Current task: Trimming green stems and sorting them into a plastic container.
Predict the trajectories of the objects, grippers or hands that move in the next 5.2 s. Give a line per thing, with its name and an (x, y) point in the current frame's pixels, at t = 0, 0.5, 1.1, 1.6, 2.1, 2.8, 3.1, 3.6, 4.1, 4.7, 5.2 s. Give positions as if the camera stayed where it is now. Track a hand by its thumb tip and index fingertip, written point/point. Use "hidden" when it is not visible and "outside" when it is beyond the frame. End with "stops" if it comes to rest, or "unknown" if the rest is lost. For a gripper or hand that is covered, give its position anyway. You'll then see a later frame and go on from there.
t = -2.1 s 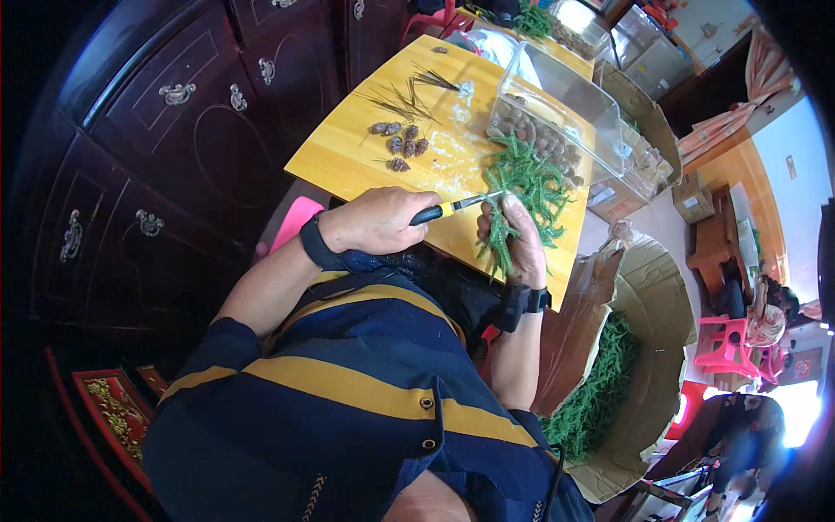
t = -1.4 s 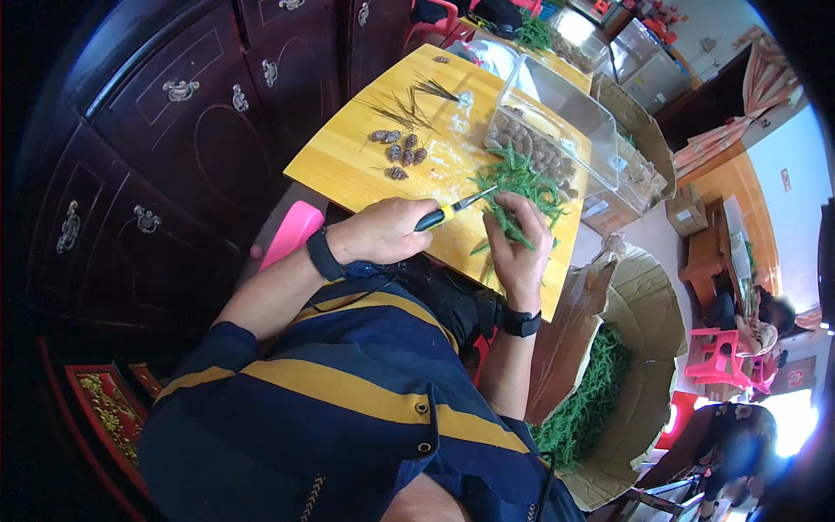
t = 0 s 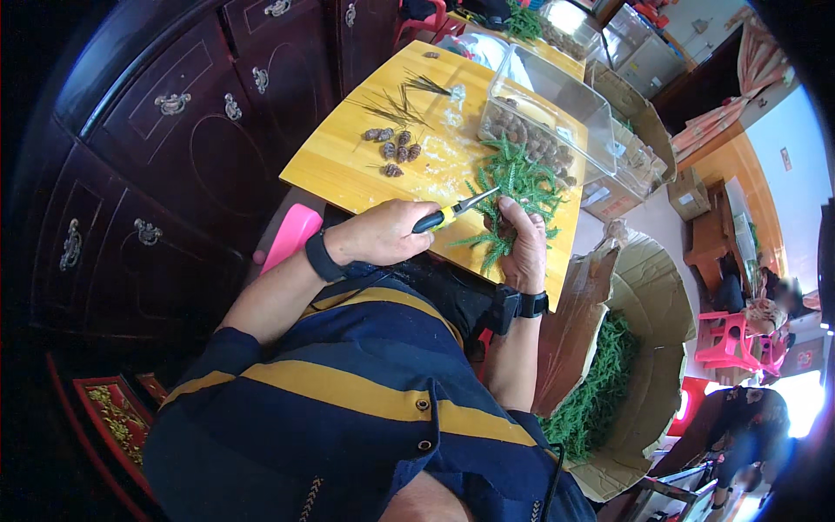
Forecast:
green artificial fir sprig: (497, 232) (499, 240) (496, 239) (498, 234) (497, 233) (493, 234) (494, 233) (494, 235) (500, 235) (516, 221) (508, 224)
left hand: (429, 237)/(438, 213) (435, 250)/(458, 255) (428, 246)/(452, 258) (434, 245)/(449, 232) (422, 227)/(443, 189) (420, 226)/(441, 189) (419, 223)/(441, 192) (423, 227)/(439, 201) (437, 229)/(444, 196) (432, 230)/(440, 198) (430, 233)/(437, 206)
right hand: (507, 201)/(500, 202) (509, 209)/(503, 209) (503, 209)/(504, 202) (509, 200)/(510, 193) (509, 198)/(513, 190) (502, 198)/(507, 195) stops

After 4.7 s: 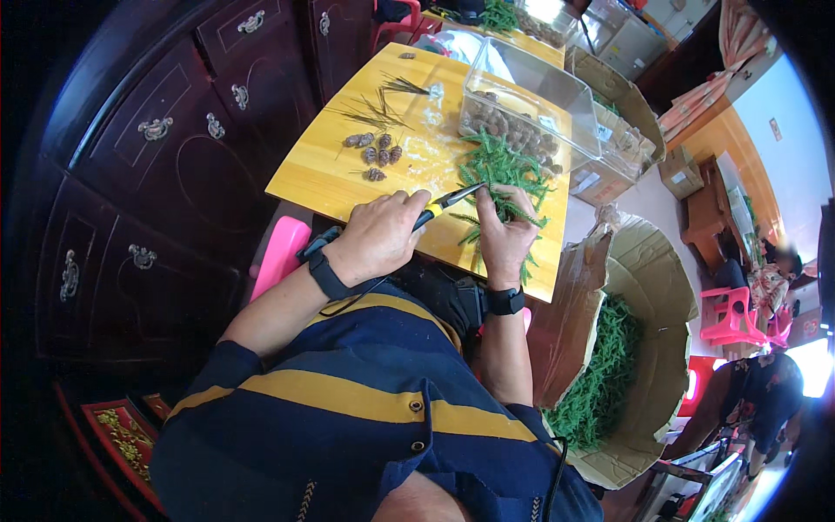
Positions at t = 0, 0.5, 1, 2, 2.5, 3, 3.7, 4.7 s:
yellow and black needle-nose pliers: (433, 209) (432, 213) (428, 212) (415, 220) (421, 221) (422, 220) (440, 206) hidden
green artificial fir sprig: (501, 215) (493, 218) (494, 220) (514, 235) (503, 236) (504, 237) (506, 235) (498, 242)
left hand: (417, 231)/(423, 199) (416, 235)/(420, 207) (414, 232)/(419, 212) (411, 242)/(401, 224) (413, 241)/(408, 220) (413, 241)/(406, 222) (435, 219)/(428, 200) (521, 198)/(523, 200)
right hand: (484, 192)/(492, 191) (482, 199)/(488, 193) (481, 200)/(486, 196) (538, 241)/(553, 230) (504, 255)/(539, 214) (507, 262)/(529, 232) (507, 261)/(530, 231) (505, 258)/(523, 230)

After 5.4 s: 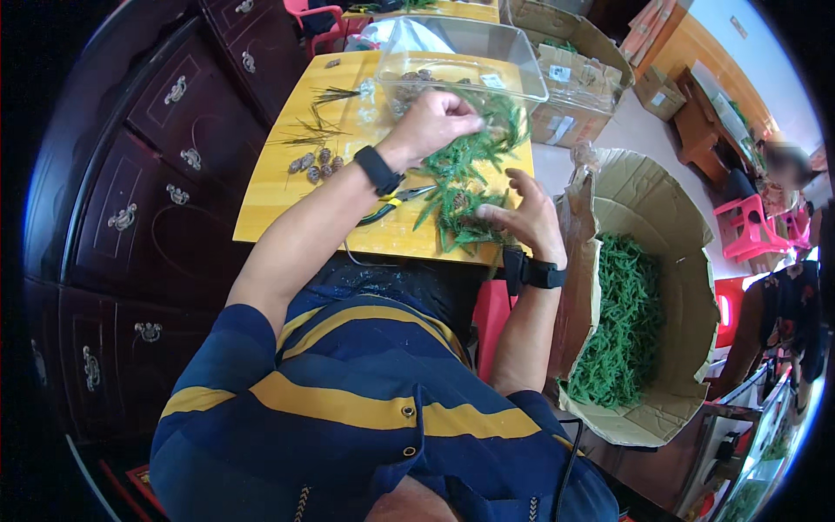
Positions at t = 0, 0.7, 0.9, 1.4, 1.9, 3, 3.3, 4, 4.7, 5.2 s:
green artificial fir sprig: (480, 136) (424, 187) (423, 191) (436, 185) (422, 197) (417, 208) (419, 208) (416, 207) (448, 191) (430, 189)
small brown pine cone: (321, 192) (321, 192) (321, 192) (321, 192) (321, 192) (321, 192) (321, 192) (321, 192) (326, 191) (312, 172)
left hand: (480, 124)/(474, 123) (422, 173)/(417, 179) (415, 169)/(412, 176) (406, 142)/(407, 145) (407, 166)/(415, 169) (405, 173)/(404, 177) (399, 185)/(397, 191) (392, 172)/(395, 183) (319, 188)/(321, 180) (316, 179)/(315, 173)
right hand: (481, 212)/(511, 177) (463, 185)/(455, 164) (457, 195)/(443, 176) (446, 183)/(446, 173) (435, 182)/(431, 176) (428, 172)/(419, 169) (427, 169)/(420, 164) (426, 171)/(431, 174) (467, 158)/(467, 163) (451, 165)/(452, 172)

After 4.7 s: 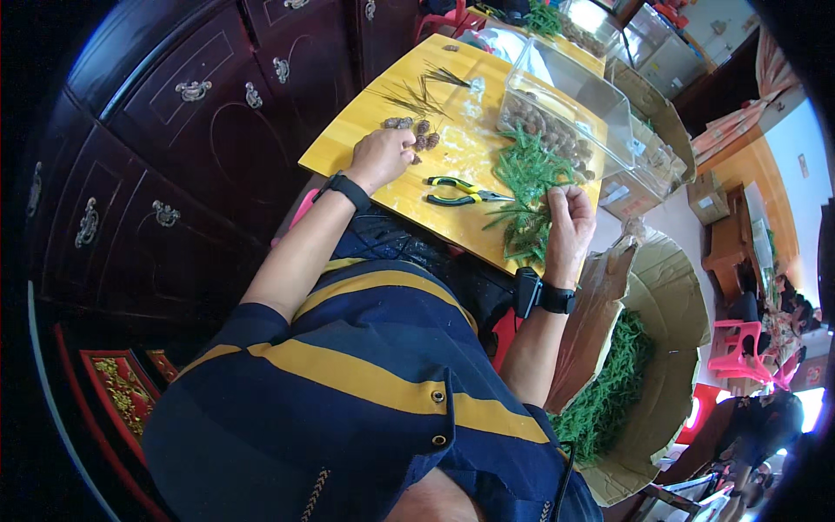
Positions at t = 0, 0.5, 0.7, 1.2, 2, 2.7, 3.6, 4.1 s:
green artificial fir sprig: (530, 209) (518, 200) (511, 200) (506, 217) (506, 216) (499, 216) (508, 211) (506, 211)
small brown pine cone: (412, 158) (415, 135) (430, 117) (497, 188) (503, 190) (499, 186) stops
left hand: (405, 153)/(410, 147) (413, 143)/(414, 137) (426, 125)/(429, 119) (481, 183)/(502, 176) (479, 199)/(507, 193) (480, 195)/(505, 191) (485, 205)/(507, 203) (479, 200)/(507, 200)
right hand: (557, 189)/(555, 192) (545, 188)/(542, 194) (541, 186)/(538, 193) (523, 183)/(523, 188) (522, 181)/(521, 185) (518, 186)/(516, 185) (512, 186)/(511, 173) (514, 186)/(513, 172)

